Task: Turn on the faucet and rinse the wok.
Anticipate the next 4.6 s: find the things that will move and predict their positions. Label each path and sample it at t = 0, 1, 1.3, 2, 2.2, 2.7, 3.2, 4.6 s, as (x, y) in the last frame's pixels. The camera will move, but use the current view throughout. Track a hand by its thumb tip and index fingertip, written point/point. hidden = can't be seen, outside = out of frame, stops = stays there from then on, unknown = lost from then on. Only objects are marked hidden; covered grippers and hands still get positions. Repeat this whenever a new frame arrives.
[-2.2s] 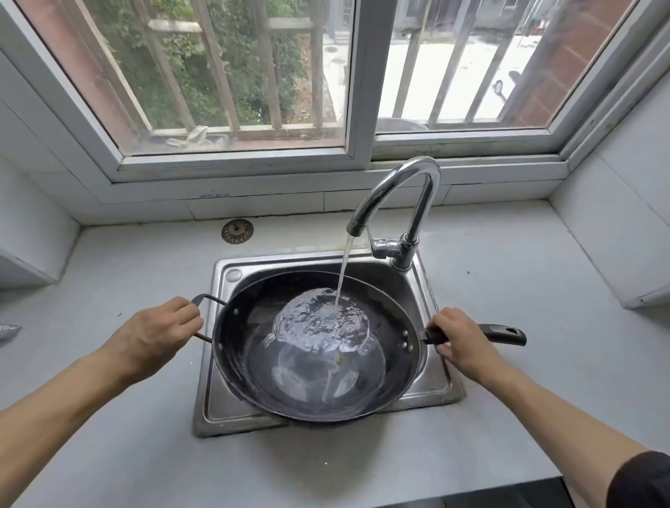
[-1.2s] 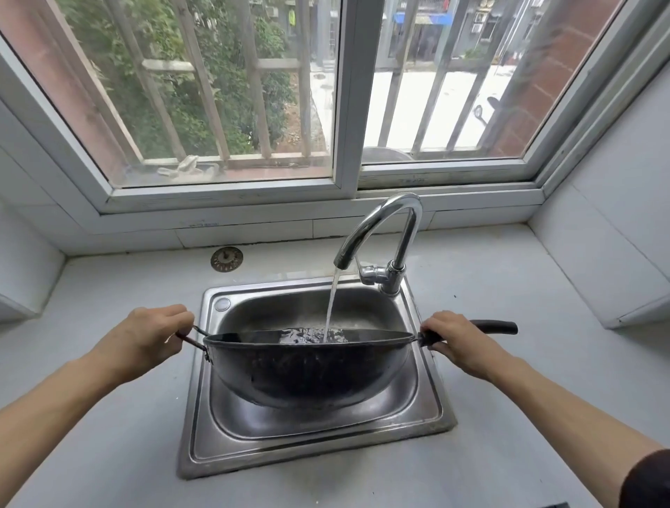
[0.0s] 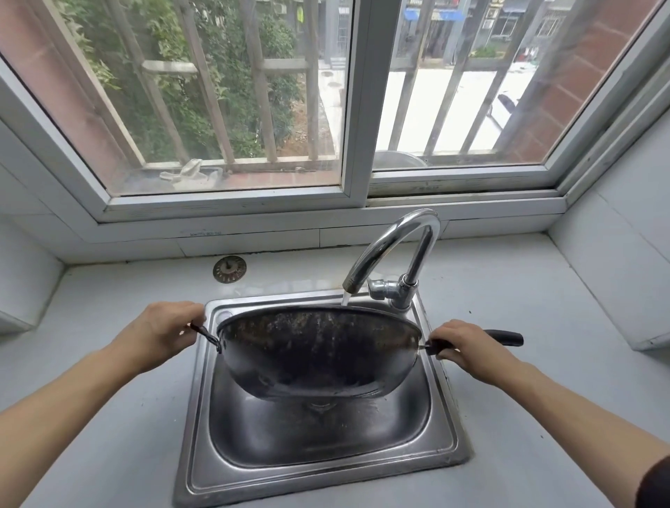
black wok: (318, 352) (328, 340) (317, 339) (296, 338) (302, 338) (331, 341) (333, 348) (346, 337)
left hand: (187, 333)/(193, 328) (206, 317)/(215, 310) (191, 318)/(202, 311) (166, 325)/(178, 316) (172, 325)/(185, 316) (206, 317)/(214, 309) (208, 319)/(217, 312) (224, 308)/(232, 301)
right hand: (438, 355)/(434, 346) (440, 352)/(437, 343) (431, 350)/(428, 342) (413, 341)/(410, 335) (419, 344)/(417, 337) (447, 351)/(444, 344) (453, 354)/(448, 344) (459, 356)/(456, 348)

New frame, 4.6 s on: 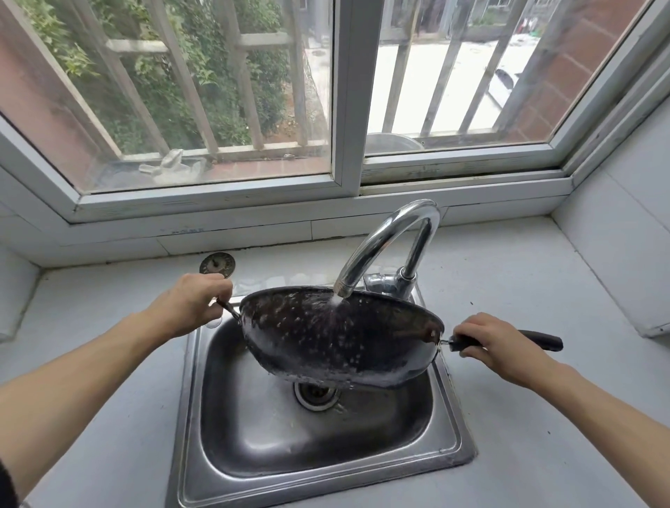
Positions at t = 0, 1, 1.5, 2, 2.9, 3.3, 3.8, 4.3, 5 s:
black wok: (341, 337) (319, 378) (300, 389) (250, 386) (217, 399) (266, 403) (337, 405) (385, 394) (380, 394)
left hand: (210, 311)/(218, 304) (177, 336)/(180, 337) (128, 358)/(136, 365) (54, 360)/(64, 369) (6, 365)/(11, 373) (79, 364)/(81, 373) (175, 359)/(178, 368) (235, 348)/(242, 353) (236, 344)/(246, 348)
right hand: (462, 353)/(459, 344) (456, 368)/(452, 356) (444, 365)/(441, 359) (406, 361)/(396, 354) (367, 373)/(364, 364) (412, 379)/(407, 369) (490, 394)/(485, 383) (557, 400)/(547, 389) (550, 409)/(545, 402)

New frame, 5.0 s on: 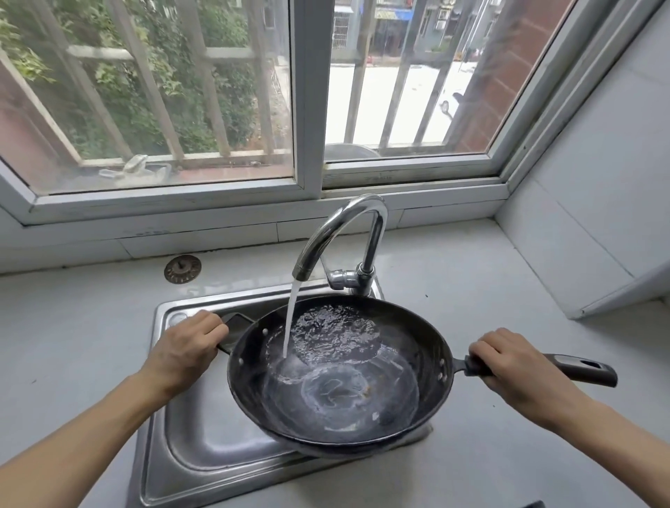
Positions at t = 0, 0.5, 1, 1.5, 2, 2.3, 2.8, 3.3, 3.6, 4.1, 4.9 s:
black wok: (340, 375) (284, 383) (278, 379) (284, 391) (275, 394) (277, 384) (280, 380) (278, 378) (275, 374) (271, 360) (254, 318)
left hand: (201, 338)/(212, 342) (134, 352)/(145, 357) (122, 355)/(134, 357) (130, 363)/(136, 362) (93, 369)/(102, 367) (97, 366)/(119, 358) (121, 378)/(131, 363) (134, 354)/(146, 335) (127, 355)/(138, 339) (123, 352)/(127, 339) (103, 319)/(111, 292)
right hand: (487, 377)/(481, 370) (428, 377)/(420, 365) (417, 368)/(409, 359) (420, 365)/(412, 357) (425, 367)/(419, 356) (423, 363)/(415, 352) (427, 368)/(414, 359) (424, 368)/(406, 352) (415, 369)/(398, 353) (414, 352)/(393, 341) (394, 336)/(375, 320)

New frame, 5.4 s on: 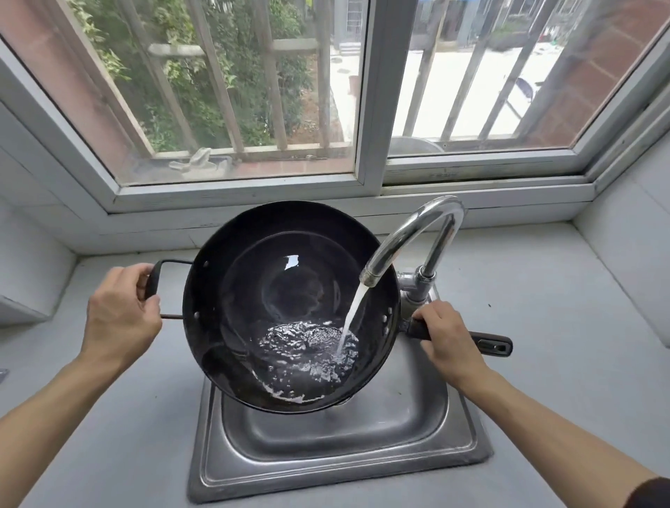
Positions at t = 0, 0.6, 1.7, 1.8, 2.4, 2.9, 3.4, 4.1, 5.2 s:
black wok: (291, 307) (264, 302) (344, 324) (351, 324) (338, 311) (316, 299) (298, 289) (299, 354) (300, 356)
left hand: (151, 303)/(152, 273) (112, 288)/(126, 252) (212, 312)/(218, 294) (220, 315)/(225, 296) (210, 309)/(213, 290) (190, 302)/(184, 284) (171, 297)/(165, 278) (171, 347)/(178, 327) (172, 347)/(177, 323)
right hand: (437, 347)/(417, 323) (403, 343)/(391, 324) (494, 354)/(474, 331) (504, 355)/(482, 332) (483, 350)/(469, 332) (455, 338)/(444, 324) (443, 327)/(427, 309) (437, 370)/(416, 351) (376, 294)/(375, 279)

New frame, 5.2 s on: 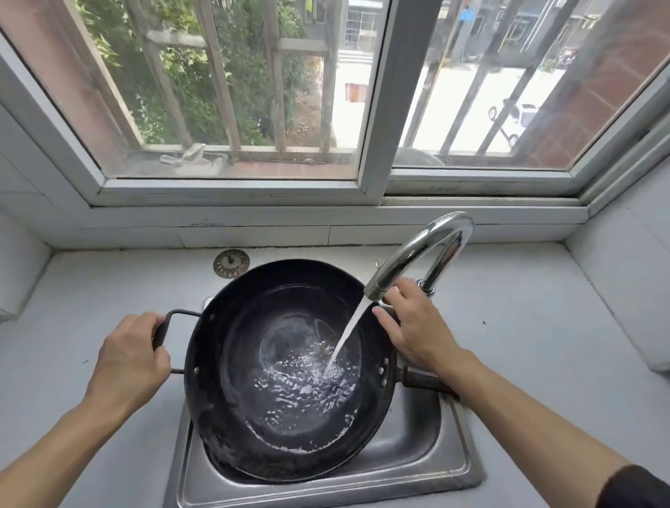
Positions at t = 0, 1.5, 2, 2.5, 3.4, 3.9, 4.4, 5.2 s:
black wok: (291, 370) (290, 369) (290, 369) (292, 370) (296, 351) (293, 341) (290, 335) (289, 329)
left hand: (154, 356)/(161, 330) (153, 355)/(158, 335) (153, 353)/(159, 331) (159, 342)/(160, 332) (152, 340)/(145, 332) (148, 338)/(138, 329) (139, 336)/(125, 328) (135, 332)/(115, 324)
right hand: (376, 309)/(375, 292) (407, 369)/(411, 337) (423, 398)/(419, 379) (426, 396)/(422, 380) (435, 395)/(435, 382) (438, 390)/(436, 375) (435, 384)/(433, 371) (436, 379)/(434, 367)

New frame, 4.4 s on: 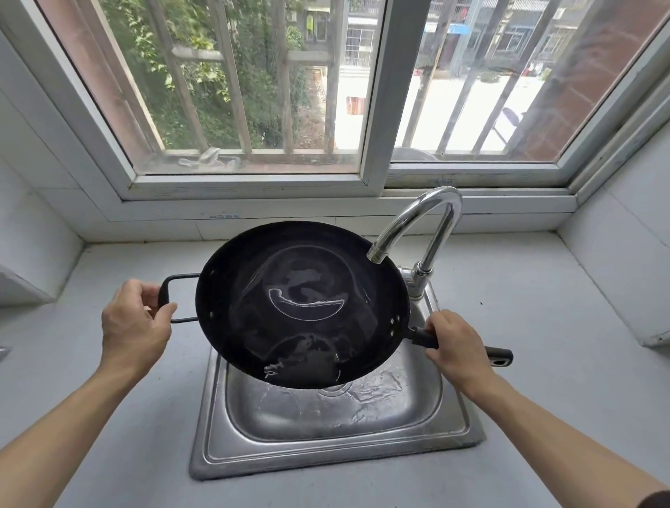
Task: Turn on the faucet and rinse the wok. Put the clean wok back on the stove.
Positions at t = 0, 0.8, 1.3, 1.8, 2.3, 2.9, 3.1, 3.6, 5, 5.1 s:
black wok: (303, 305) (302, 298) (301, 278) (300, 266) (293, 314) (303, 367) (314, 379) (331, 415) hidden hidden
left hand: (171, 304)/(161, 295) (168, 299)/(153, 291) (168, 278)/(153, 268) (163, 267)/(154, 261) (158, 289)/(153, 277) (142, 335)/(143, 313) (144, 350)/(144, 327) (139, 379)/(146, 352) outside outside
right hand: (434, 351)/(432, 338) (435, 346)/(433, 333) (433, 330)/(429, 315) (432, 323)/(428, 307) (441, 332)/(431, 320) (475, 358)/(464, 342) (487, 360)/(475, 341) (518, 391)/(508, 378) unknown

